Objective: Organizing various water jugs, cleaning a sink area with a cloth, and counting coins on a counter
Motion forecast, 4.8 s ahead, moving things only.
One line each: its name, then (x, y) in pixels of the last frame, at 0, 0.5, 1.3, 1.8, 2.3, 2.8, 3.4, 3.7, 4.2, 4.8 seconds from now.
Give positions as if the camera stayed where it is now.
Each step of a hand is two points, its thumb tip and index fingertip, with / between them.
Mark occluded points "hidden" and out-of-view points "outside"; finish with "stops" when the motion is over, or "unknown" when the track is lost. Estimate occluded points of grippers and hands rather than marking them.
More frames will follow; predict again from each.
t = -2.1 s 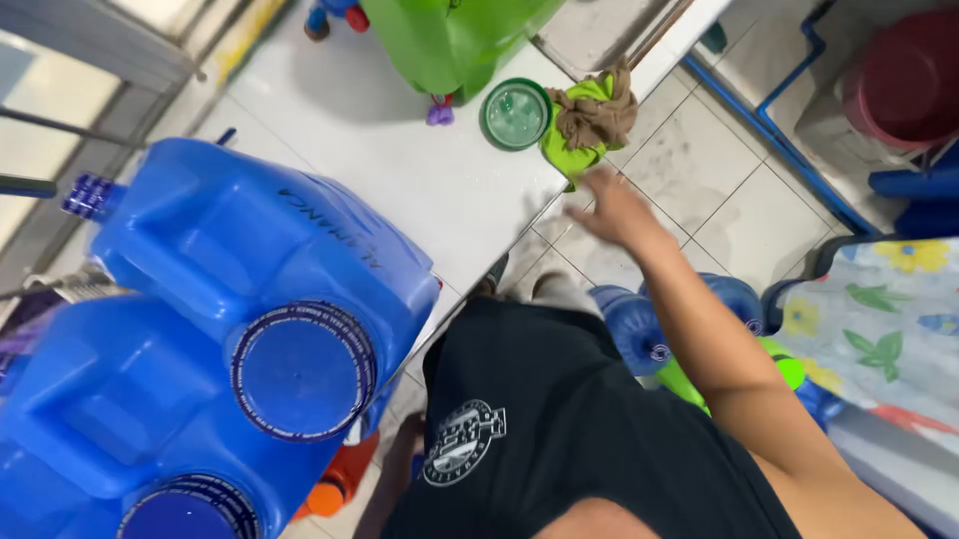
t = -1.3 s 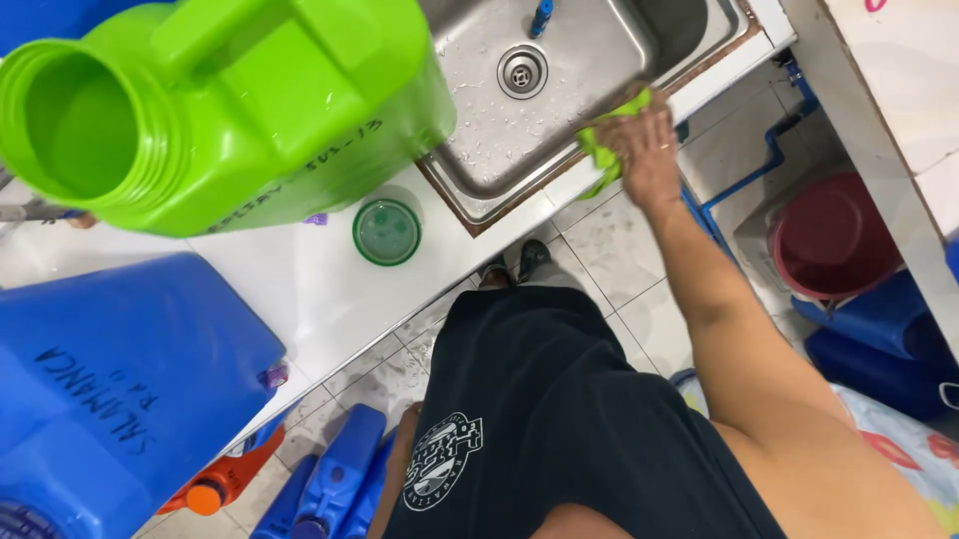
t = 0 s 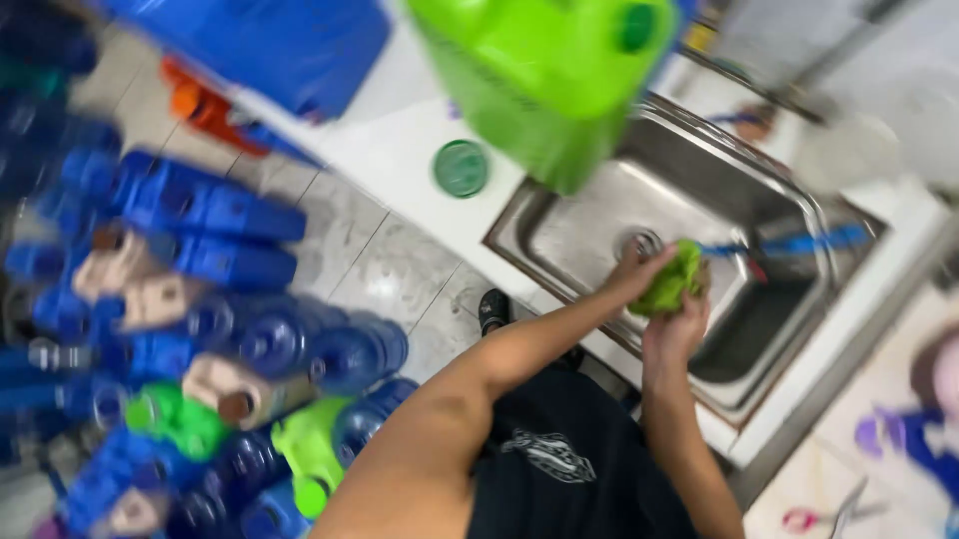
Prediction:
green and brown cloth: (670, 280) (668, 271) (690, 287) (692, 282) (684, 277) (677, 273) (657, 270) (648, 269) (633, 267) (588, 287)
left hand: (676, 248)/(642, 242) (693, 238)/(688, 212) (737, 253)/(711, 269) (738, 272)/(705, 260) (700, 241)/(691, 248) (715, 237)/(737, 211) (656, 213)/(661, 233) (622, 211)/(635, 239) (636, 235)/(608, 238) (553, 243)/(563, 256)
right hand: (686, 284)/(700, 278) (673, 276)/(649, 248) (715, 272)/(679, 238) (676, 279)/(671, 258) (653, 273)/(652, 242) (664, 260)/(661, 235) (598, 275)/(612, 271) (593, 280)/(614, 263) (609, 278)/(642, 239) (594, 283)/(596, 264)

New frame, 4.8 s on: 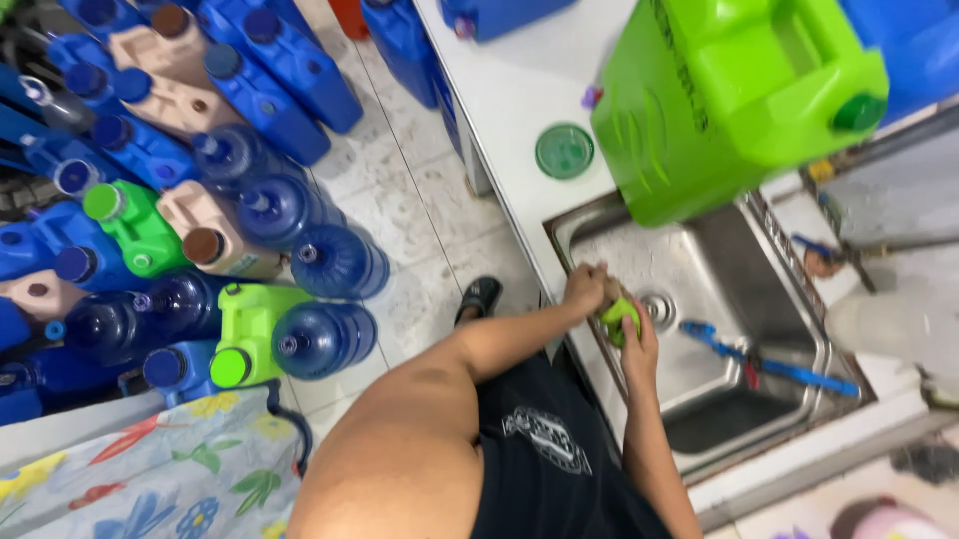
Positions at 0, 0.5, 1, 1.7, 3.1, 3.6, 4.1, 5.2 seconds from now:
green and brown cloth: (619, 313) (626, 320) (616, 304) (537, 173) stops
dark green screw cap: (565, 151) (565, 151) (562, 139) (531, 85) (783, 245) (759, 276) (842, 87) hidden
translucent inner lid: (565, 151) (565, 151) (562, 138) hidden (545, 51) outside outside hidden
left hand: (607, 260)/(603, 277) (602, 269)/(590, 284) (571, 186)/(566, 151) (516, 50)/(546, 88) (531, 54)/(536, 56) outside outside (376, 296)/(370, 294)
right hand: (626, 313)/(633, 298) (663, 320)/(656, 313) (647, 294)/(632, 287) (514, 136)/(586, 113) (769, 295)/(782, 260) (725, 278)/(767, 285) (754, 146)/(852, 91) unknown

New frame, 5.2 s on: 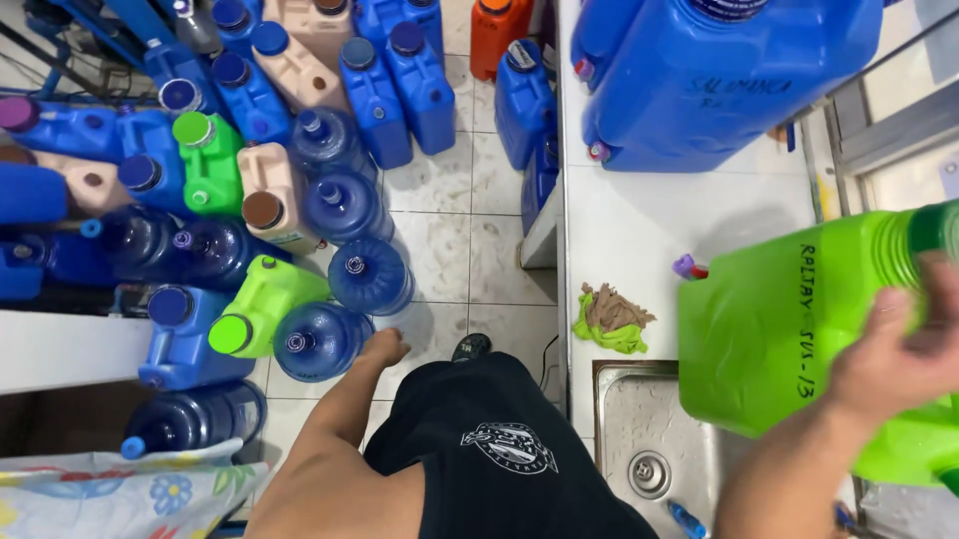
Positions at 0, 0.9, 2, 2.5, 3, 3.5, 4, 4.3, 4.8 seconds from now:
left hand: (407, 346)/(401, 339) (397, 318)/(390, 314) (332, 366)/(326, 373) (378, 382)/(376, 390) (443, 439)/(444, 449) (430, 482)/(433, 489) (336, 369)/(320, 374) (218, 393)/(214, 433) (151, 424)/(129, 464)

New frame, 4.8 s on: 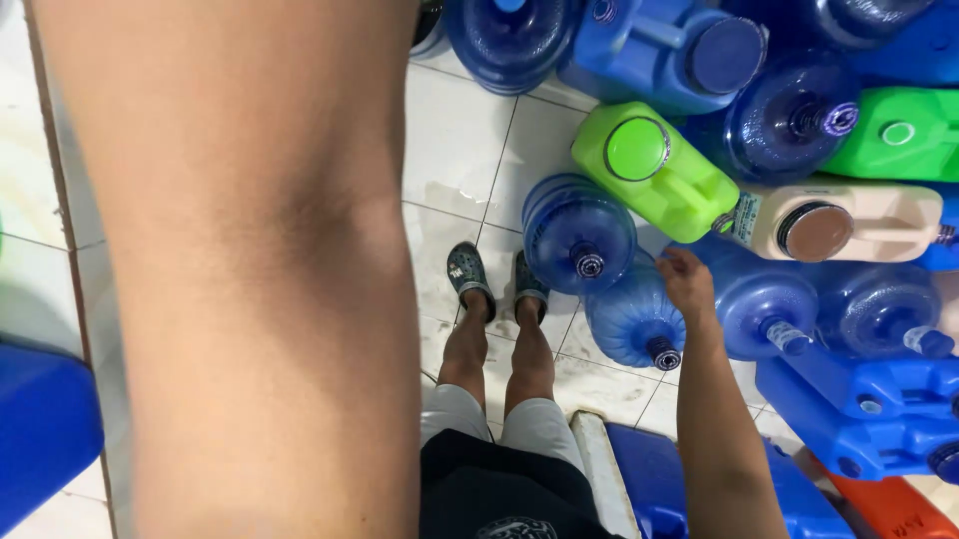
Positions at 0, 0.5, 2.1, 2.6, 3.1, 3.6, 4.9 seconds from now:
lime green jerrycan with light green cap: (655, 169) (655, 169) (655, 169) (419, 163) (393, 171) (393, 178) (403, 130)
round blue water jug: (578, 235) (578, 235) (391, 248) (375, 256) stops
light blue jerrycan with navy cap: (664, 55) (664, 55) hidden (608, 146) (506, 127) (442, 110) (442, 110)
royal blue jerrycan: (45, 424) (45, 424) (45, 424) (45, 424) (45, 424) (45, 424) outside
left hand: (546, 47)/outside (591, 159)/(586, 123) (390, 271)/(385, 259) (430, 200)/(440, 178) (400, 208)/(416, 188) (407, 219)/(416, 182) outside

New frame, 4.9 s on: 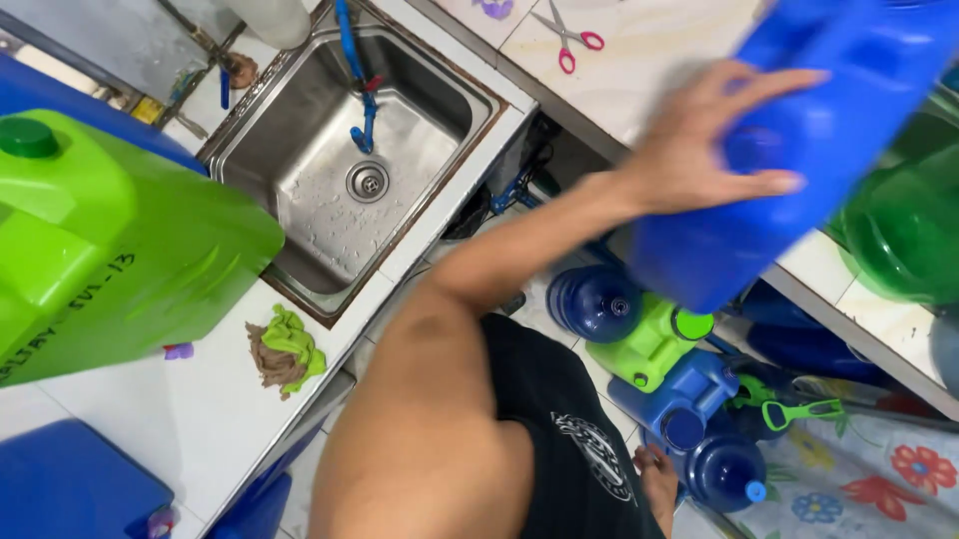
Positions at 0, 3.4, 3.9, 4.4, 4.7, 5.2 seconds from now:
royal blue jerrycan: (794, 142) (293, 120) (293, 120) (293, 120) (293, 120) hidden
round green water jug: (907, 217) outside (767, 9) (755, 61) stops
left hand: (802, 189)/(819, 78) outside unknown

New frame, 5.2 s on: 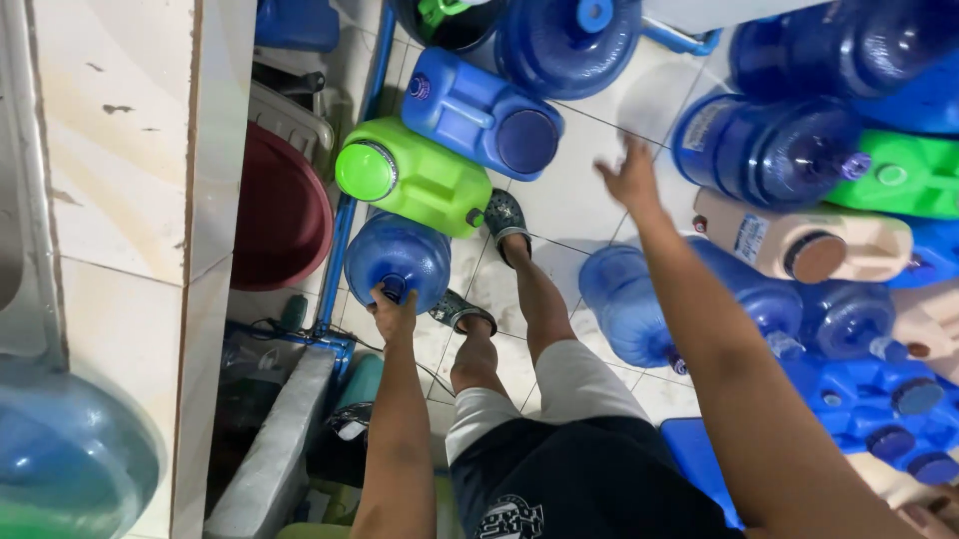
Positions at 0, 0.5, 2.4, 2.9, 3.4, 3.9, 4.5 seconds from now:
round blue water jug: (397, 264) (396, 268) outside outside outside hidden hidden
ribbed round blue water jug: (629, 305) (629, 305) (629, 305) (629, 305) (629, 305) (652, 297) (610, 71)
dark blue round jug with light blue cap: (568, 40) (575, 57) hidden outside outside hidden hidden
left hand: (415, 291)/(382, 283) (403, 319)/(379, 305) unknown
right hand: (596, 162)/(625, 132) (611, 72)/(635, 46) unknown

